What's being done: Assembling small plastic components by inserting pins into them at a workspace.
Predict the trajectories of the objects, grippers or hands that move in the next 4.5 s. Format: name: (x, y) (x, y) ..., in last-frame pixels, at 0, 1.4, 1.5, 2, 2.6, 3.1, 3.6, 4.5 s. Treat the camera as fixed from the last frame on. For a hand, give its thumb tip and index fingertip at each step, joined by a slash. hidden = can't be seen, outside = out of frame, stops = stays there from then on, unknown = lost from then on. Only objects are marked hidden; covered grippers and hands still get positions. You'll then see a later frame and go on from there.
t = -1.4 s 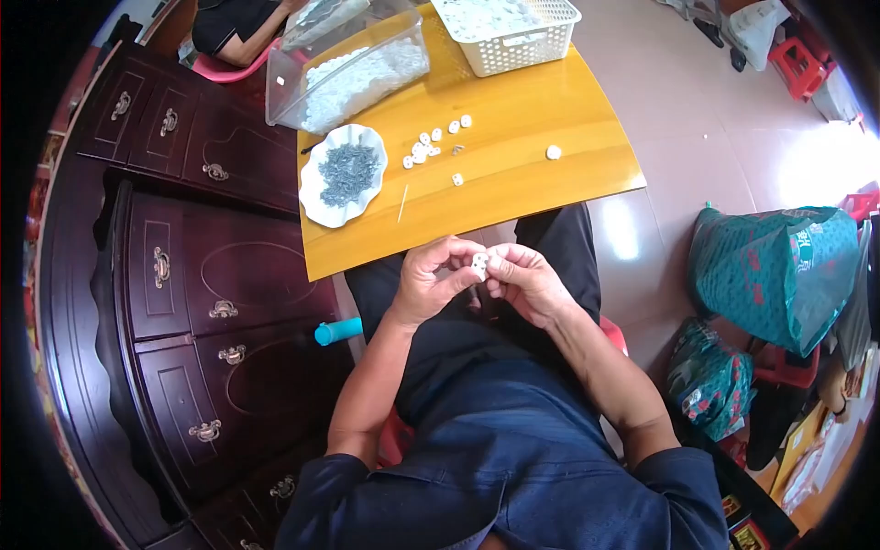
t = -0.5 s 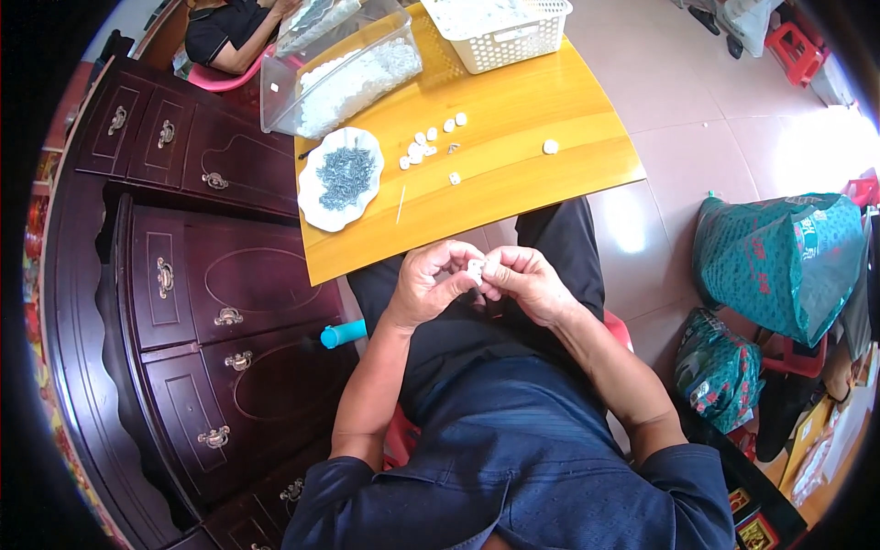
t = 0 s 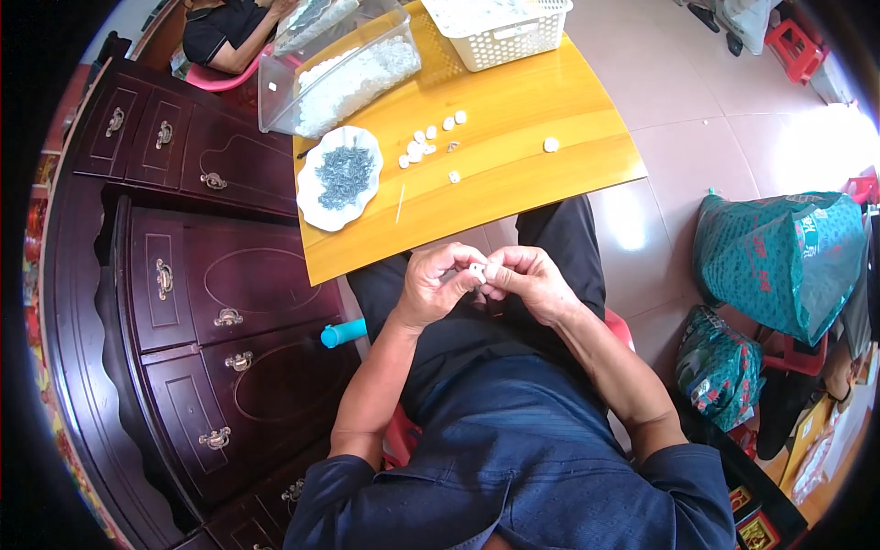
white round plastic component: (477, 271) (556, 166) (556, 161) (545, 158) stops
left hand: (483, 277)/(483, 263) (451, 175)/(450, 149) (452, 173)/(452, 148) (454, 176)/(453, 156) (452, 191)/(448, 189) (451, 190)/(443, 194) (434, 203)/(431, 205) (445, 230)/(440, 232)
right hand: (488, 266)/(485, 276) (565, 166)/(575, 171) (566, 161)/(576, 167) (567, 155)/(576, 147) (508, 210)/(511, 201) (448, 155)/(460, 154) (457, 177)/(468, 183) (463, 225)/(464, 232)

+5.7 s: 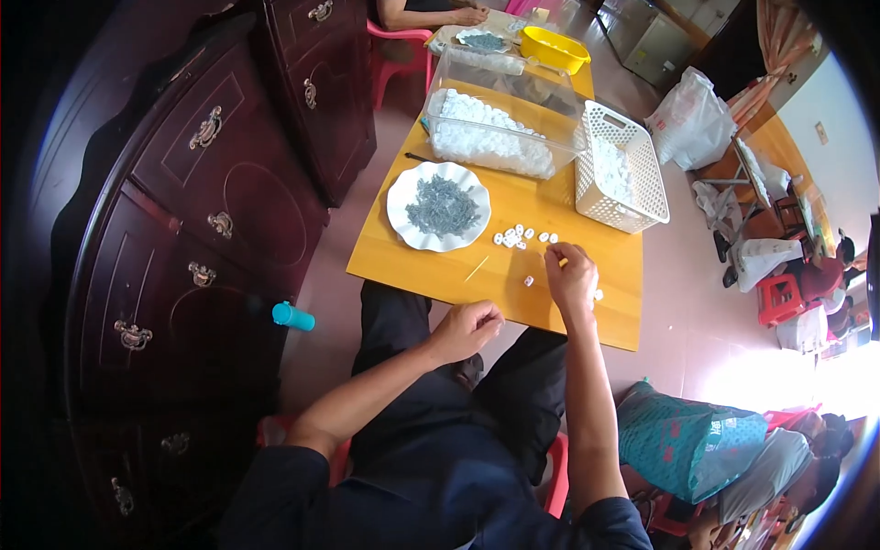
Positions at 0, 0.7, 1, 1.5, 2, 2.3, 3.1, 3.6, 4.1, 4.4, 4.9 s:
small white plastic insert: (528, 280) (528, 294) (527, 299) (521, 339) (518, 340) (518, 339) (518, 340) (517, 342) (527, 338) stops
white round plastic disc: (498, 238) (498, 238) (498, 238) (498, 238) (498, 238) (498, 238) (498, 238) (498, 238) (498, 238) (498, 238) (496, 268)
left hand: (499, 323)/(497, 326) (503, 326)/(501, 331) (495, 320)/(495, 323) (511, 326)/(509, 329) (515, 333)/(511, 334) (511, 332)/(508, 334) (514, 332)/(511, 334) (514, 334)/(512, 336) (509, 317)/(514, 311) (488, 264)/(494, 245) (492, 276)/(492, 259)
right hand: (552, 254)/(552, 252) (530, 281)/(536, 280) (527, 301)/(532, 299) (523, 340)/(526, 337) (521, 342)/(523, 338) (520, 342)/(523, 339) (520, 342)/(524, 338) (519, 343)/(522, 340) (527, 340)/(531, 338) stops

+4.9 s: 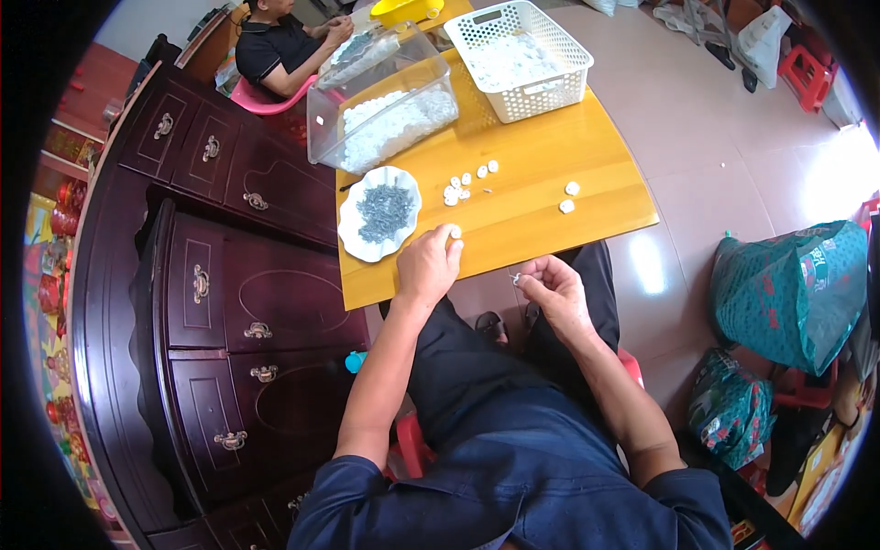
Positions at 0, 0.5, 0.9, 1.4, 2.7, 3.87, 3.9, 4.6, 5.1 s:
white round plastic disc: (455, 232) (456, 237) (457, 241) (471, 255) (478, 274) (490, 276) (491, 276) (498, 279) (499, 281)
left hand: (458, 241)/(450, 226) (463, 238)/(457, 232) (462, 243)/(456, 236) (474, 255)/(474, 253) (482, 280)/(487, 270) (493, 288)/(494, 269) (494, 288)/(494, 269) (502, 292)/(500, 271) (501, 293)/(502, 272)

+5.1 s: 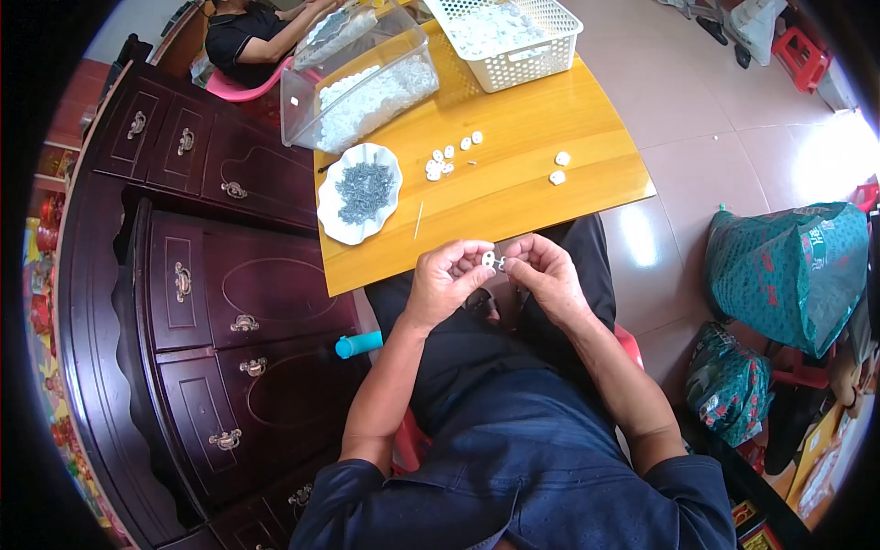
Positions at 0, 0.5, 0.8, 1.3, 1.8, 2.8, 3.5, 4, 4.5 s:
white round plastic disc: (488, 258) (488, 258) (488, 259) (488, 259) (495, 262) (503, 259) (502, 263) (510, 255) (525, 239)
left hand: (490, 270)/(490, 249) (491, 270)/(491, 249) (492, 271)/(491, 249) (490, 270)/(491, 249) (494, 273)/(497, 253) (509, 266)/(507, 245) (505, 268)/(506, 249) (512, 263)/(513, 242) (447, 195)/(443, 172)
right hand: (509, 263)/(509, 257) (509, 262)/(509, 257) (508, 262)/(509, 258) (508, 263)/(508, 258) (507, 265)/(505, 258) (516, 254)/(508, 256) (515, 254)/(508, 262) (521, 250)/(513, 258) (537, 232)/(531, 244)

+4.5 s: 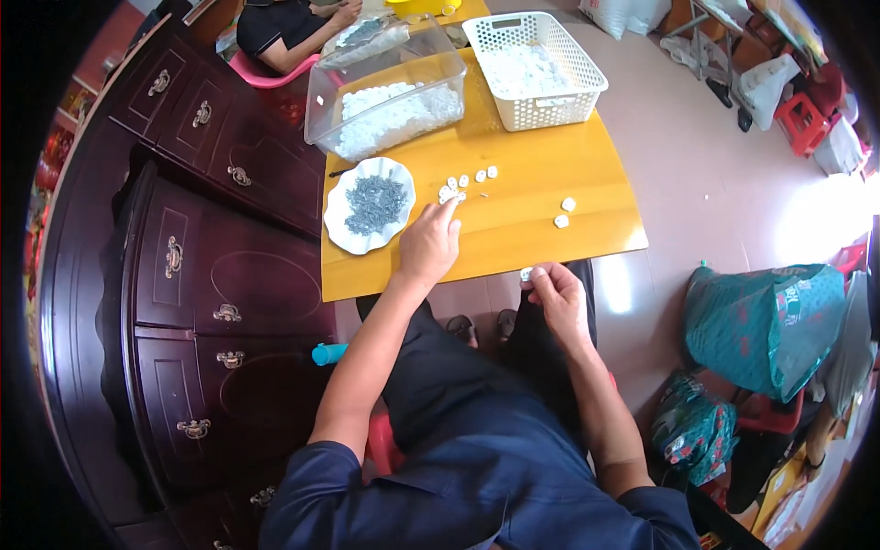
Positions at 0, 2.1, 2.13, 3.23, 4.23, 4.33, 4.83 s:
white round plastic disc: (527, 274) (565, 212) stops
small white plastic insert: (461, 197) (470, 225) (470, 225) hidden (490, 304) stops
left hand: (457, 222)/(456, 200) (487, 247)/(480, 249) (485, 253)/(479, 256) (466, 285)/(468, 284) (481, 298)/(483, 287) stops
right hand: (537, 269)/(529, 279) (509, 226)/(515, 223) (505, 226)/(511, 223) (497, 291)/(494, 287) (496, 303)/(502, 298) stops

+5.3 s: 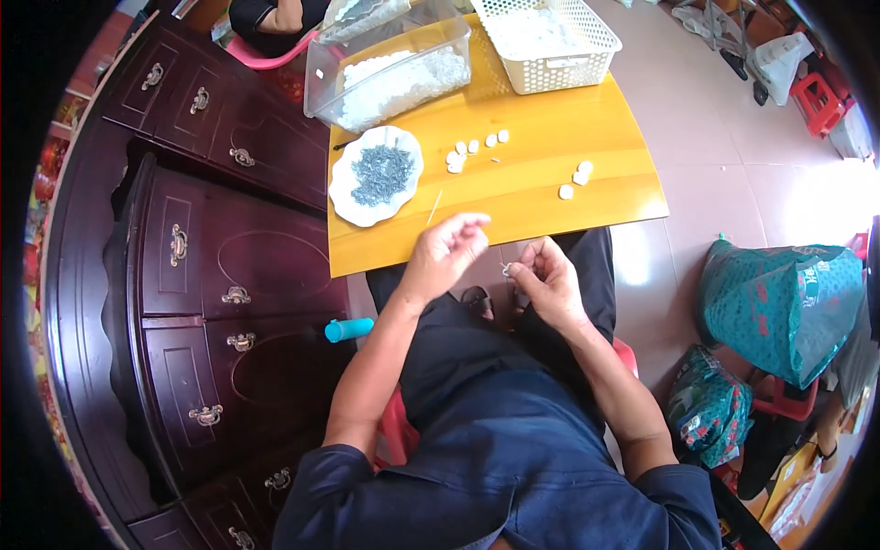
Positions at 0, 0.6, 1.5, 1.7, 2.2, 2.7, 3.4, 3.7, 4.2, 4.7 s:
small white plastic insert: (507, 269) (509, 266) (508, 267) (505, 267) (507, 267) (508, 266) (516, 258) (520, 256) (513, 262) (511, 267)
white round plastic disc: (454, 168) (462, 187) hidden hidden hidden (455, 205) (488, 247) (495, 254) (496, 251) (500, 257)
left hand: (483, 241)/(483, 220) (465, 200)/(463, 184) (463, 197)/(461, 199) (466, 199)/(461, 202) (462, 206)/(463, 192) (457, 213)/(455, 203) (486, 247)/(489, 237) (499, 261)/(502, 245) (500, 260)/(501, 241) (500, 265)/(506, 248)
right hand: (512, 268)/(524, 265) (516, 262)/(526, 261) (512, 264)/(523, 262) (510, 265)/(521, 263) (511, 263)/(522, 261) (512, 262)/(522, 260) (522, 255)/(533, 252) (526, 252)/(537, 250) (519, 259)/(529, 255) (517, 263)/(526, 260)

